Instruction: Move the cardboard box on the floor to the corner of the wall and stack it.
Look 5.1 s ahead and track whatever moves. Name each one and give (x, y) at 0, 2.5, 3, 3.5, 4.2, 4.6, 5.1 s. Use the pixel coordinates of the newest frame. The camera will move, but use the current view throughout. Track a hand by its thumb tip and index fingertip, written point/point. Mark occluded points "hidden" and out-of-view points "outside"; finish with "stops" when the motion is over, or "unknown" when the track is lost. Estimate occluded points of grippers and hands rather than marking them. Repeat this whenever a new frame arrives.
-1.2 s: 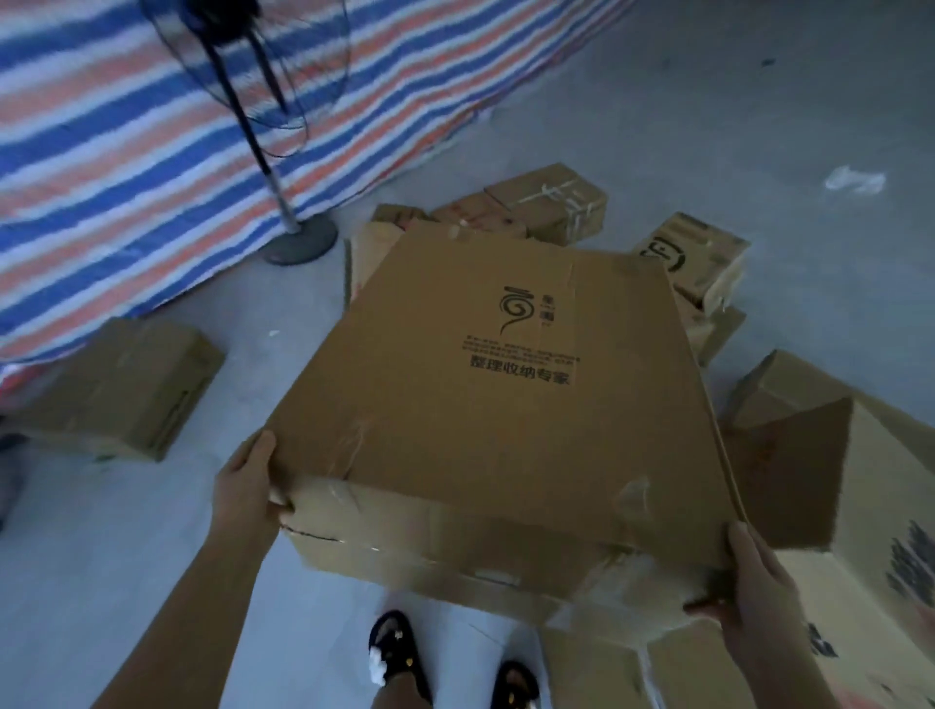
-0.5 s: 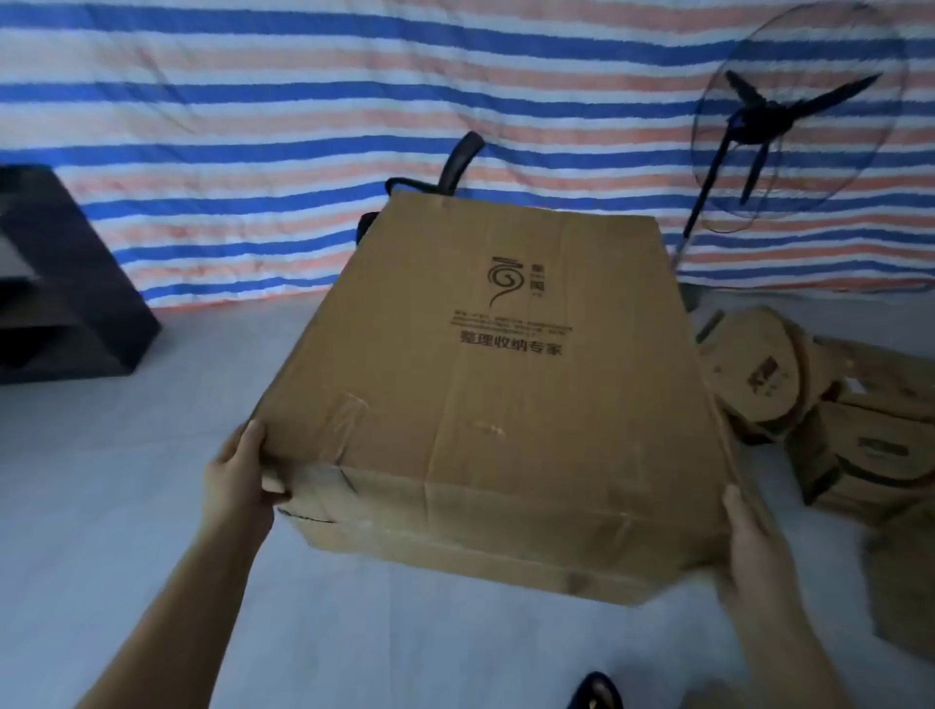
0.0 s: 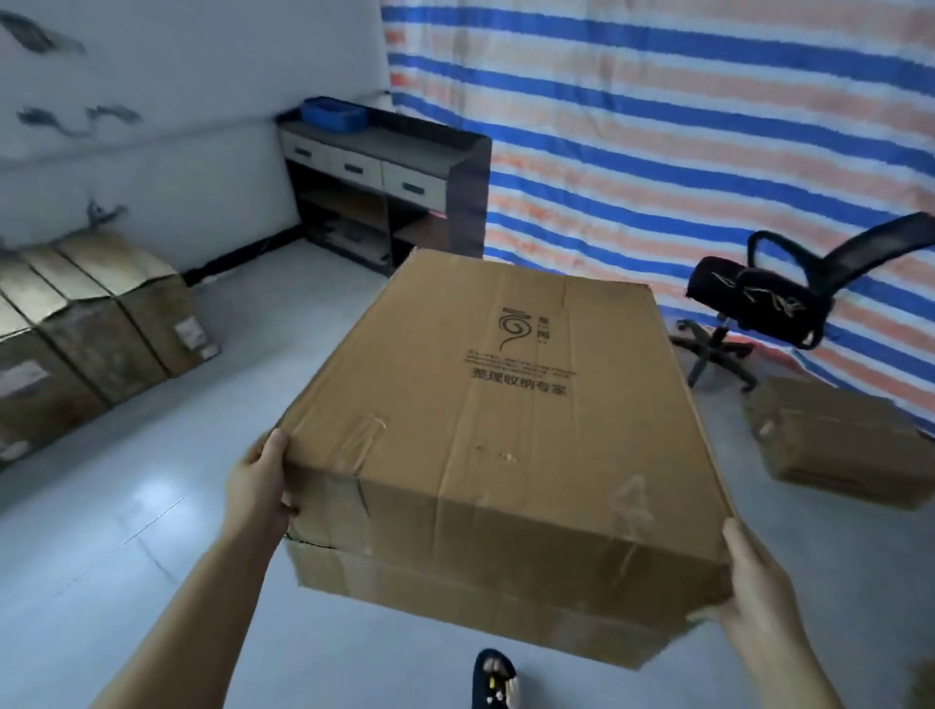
large cardboard box with swirl logo: (504, 446) hidden (197, 225) (176, 224) (172, 205) stops

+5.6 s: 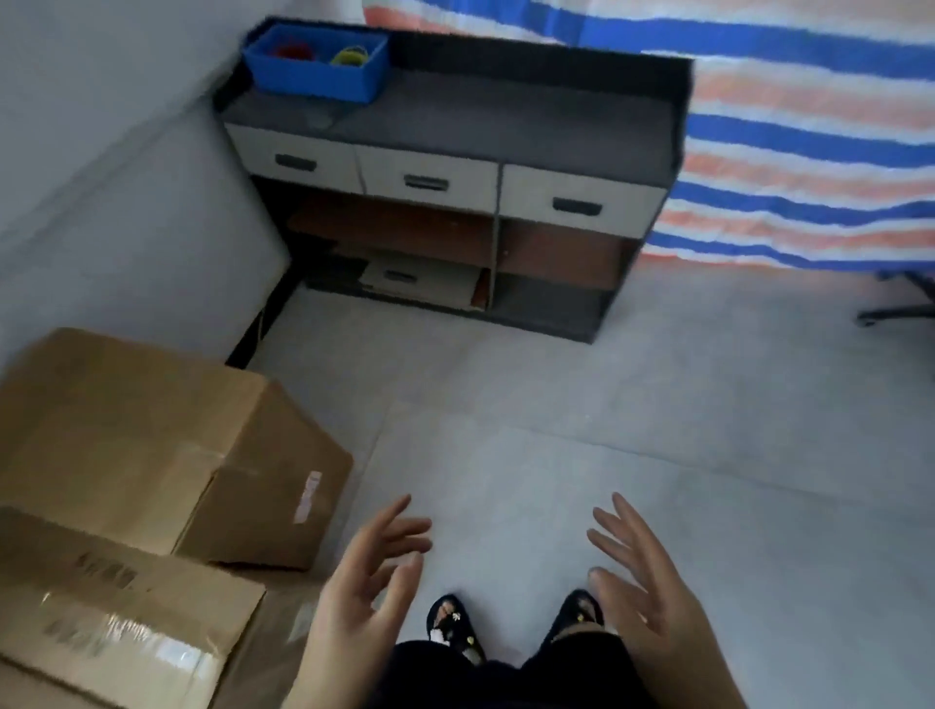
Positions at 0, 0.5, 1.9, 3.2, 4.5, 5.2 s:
left hand: (421, 566)/(423, 505) outside unknown
right hand: (586, 574)/(606, 496) outside unknown

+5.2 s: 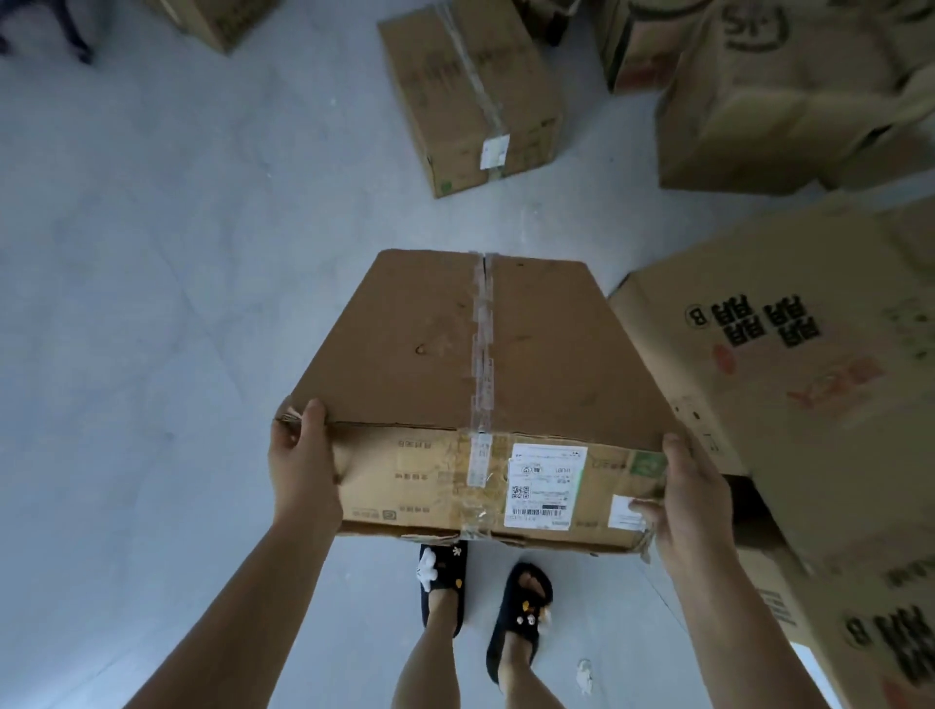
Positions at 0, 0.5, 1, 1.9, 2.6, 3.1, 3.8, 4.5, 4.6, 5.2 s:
flat taped cardboard box with shipping label: (479, 395) (180, 518) outside hidden hidden hidden hidden hidden outside hidden
left hand: (313, 401)/(320, 401) outside unknown
right hand: (667, 435)/(664, 423) (610, 463)/(572, 441) outside unknown

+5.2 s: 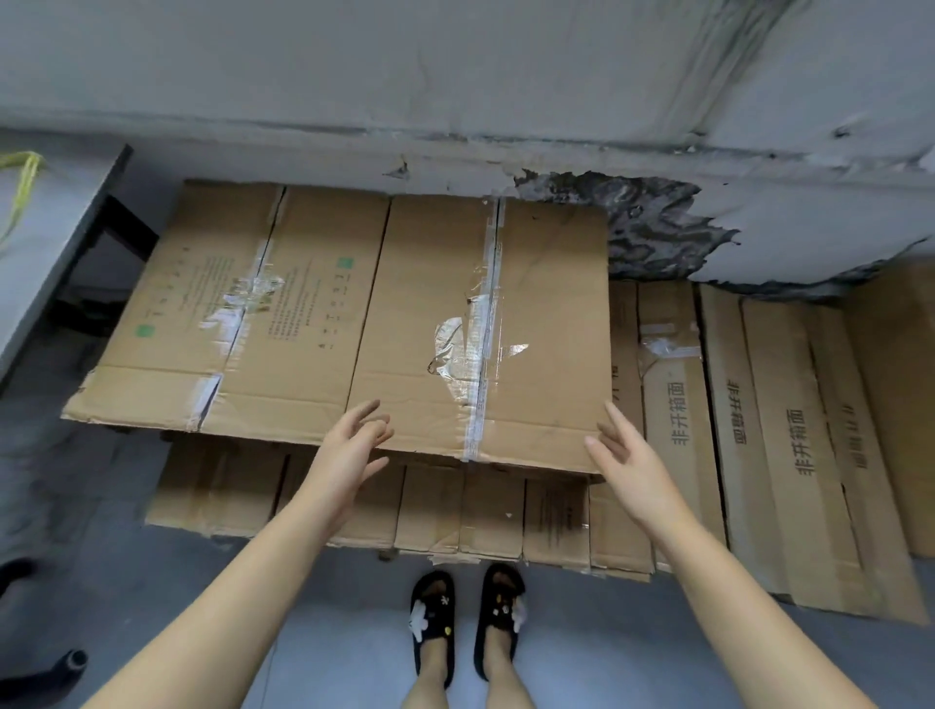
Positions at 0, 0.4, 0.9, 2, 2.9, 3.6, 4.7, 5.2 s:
left hand: (380, 424)/(381, 399) (368, 629)/(412, 537) outside unknown
right hand: (583, 436)/(605, 394) outside/(658, 616) outside unknown

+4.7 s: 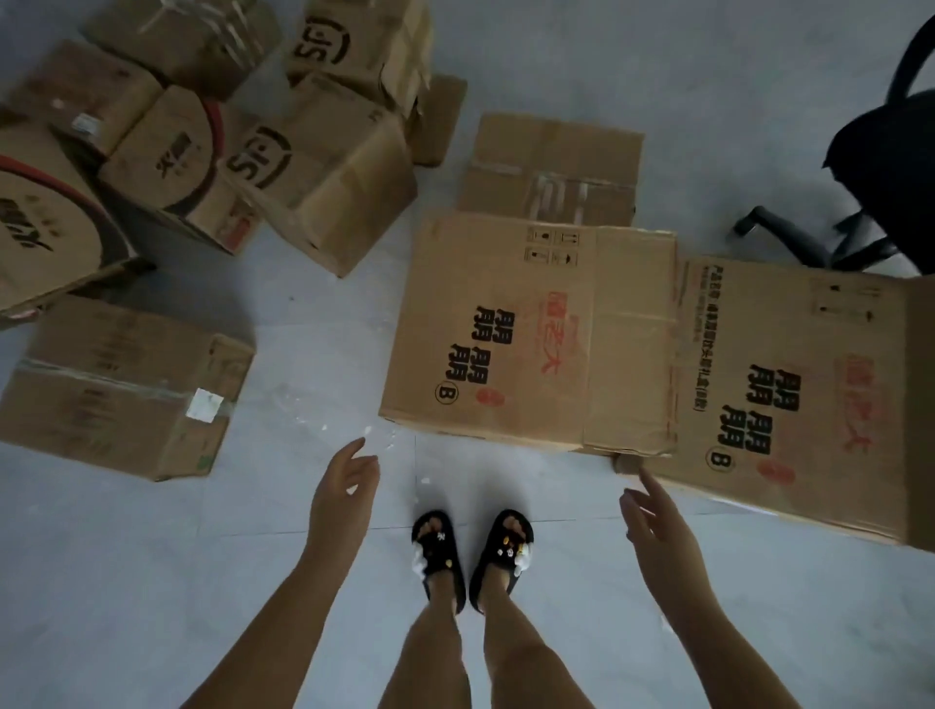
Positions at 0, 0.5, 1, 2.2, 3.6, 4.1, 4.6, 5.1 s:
open cardboard box with black and red print: (511, 333) (510, 321) (486, 319) outside hidden hidden hidden hidden
left hand: (373, 459)/(372, 438) (392, 398)/(382, 397) (362, 359)/(357, 357) unknown

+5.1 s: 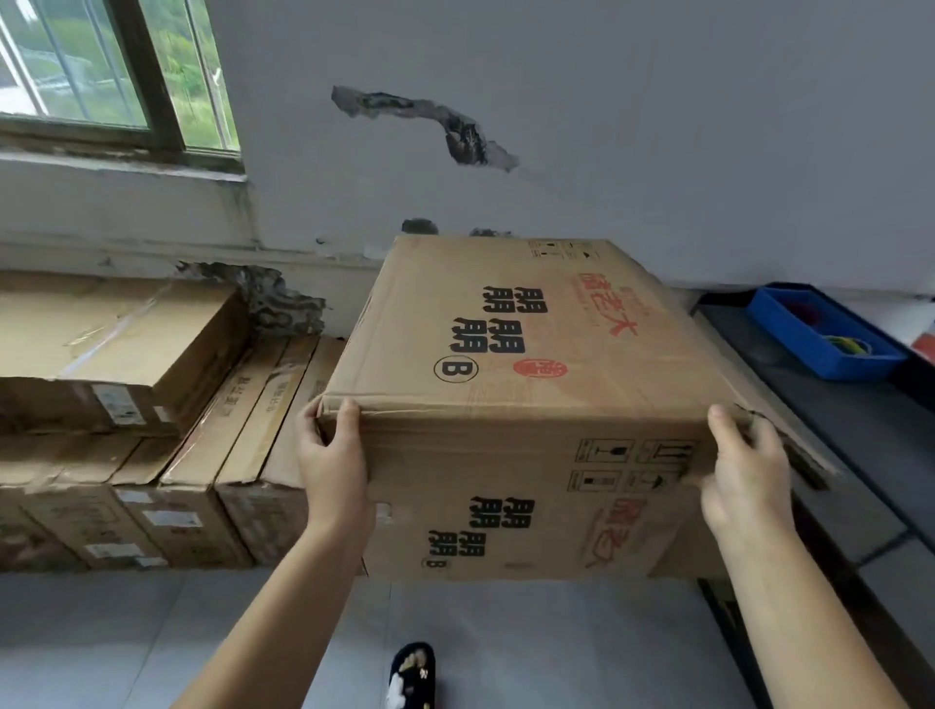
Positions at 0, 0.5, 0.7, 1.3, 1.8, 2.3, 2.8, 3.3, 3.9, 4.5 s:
open cardboard box with black and red print: (526, 402) (503, 330) (494, 316) (485, 319) (487, 315) (480, 312) (480, 312) (480, 312) hidden hidden
left hand: (343, 400)/(335, 393) (399, 289)/(394, 287) (410, 284)/(403, 281) (395, 294)/(386, 292) (405, 289)/(389, 277) (458, 366)/(450, 337) (413, 414)/(431, 392) (411, 676)/(470, 662) unknown
right hand: (716, 401)/(715, 401) (600, 299)/(603, 302) (589, 280)/(594, 283) (575, 300)/(578, 310) (579, 305)/(588, 313) (537, 369)/(538, 352) (473, 456)/(511, 445) outside unknown

